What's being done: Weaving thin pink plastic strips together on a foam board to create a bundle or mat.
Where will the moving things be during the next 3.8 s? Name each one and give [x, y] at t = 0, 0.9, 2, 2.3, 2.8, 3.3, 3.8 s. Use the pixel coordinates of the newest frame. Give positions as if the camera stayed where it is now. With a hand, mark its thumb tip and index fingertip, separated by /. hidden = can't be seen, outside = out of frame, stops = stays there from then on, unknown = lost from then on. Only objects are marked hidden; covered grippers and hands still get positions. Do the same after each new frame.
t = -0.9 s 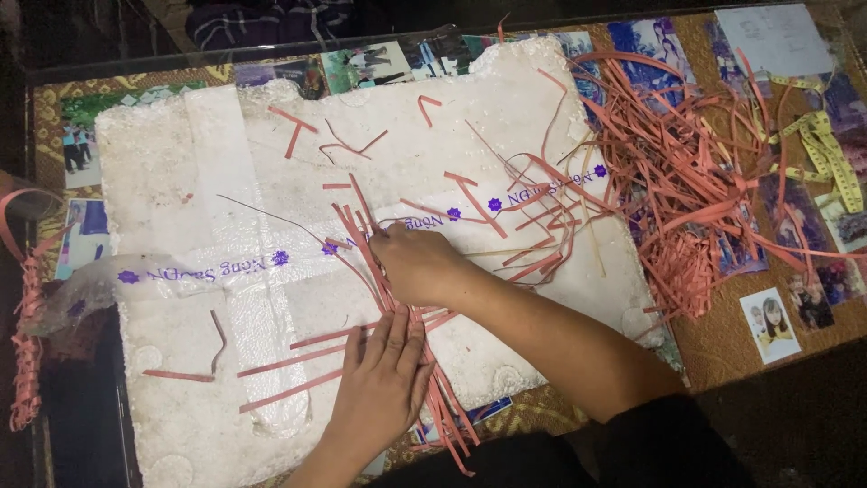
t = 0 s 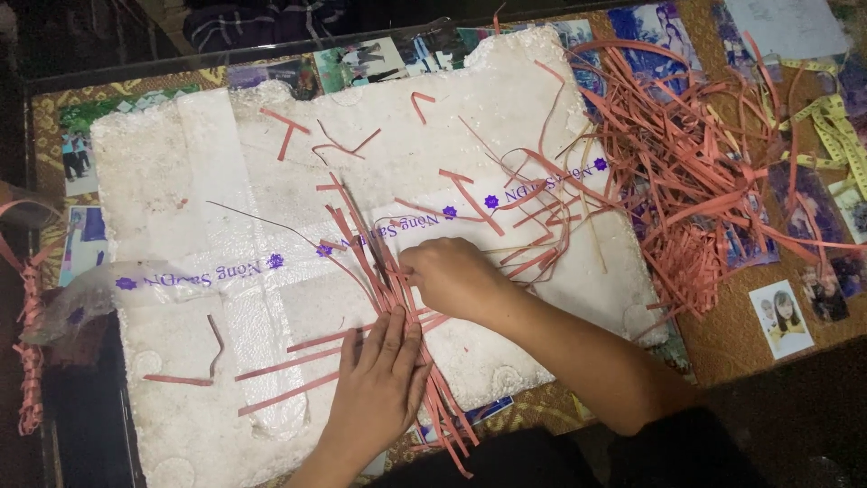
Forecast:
right hand: [416, 277]/[410, 279] [395, 276]/[372, 267] [390, 284]/[391, 287] [387, 284]/[388, 291] [389, 283]/[393, 291] [395, 280]/[407, 291] [399, 280]/[408, 288]

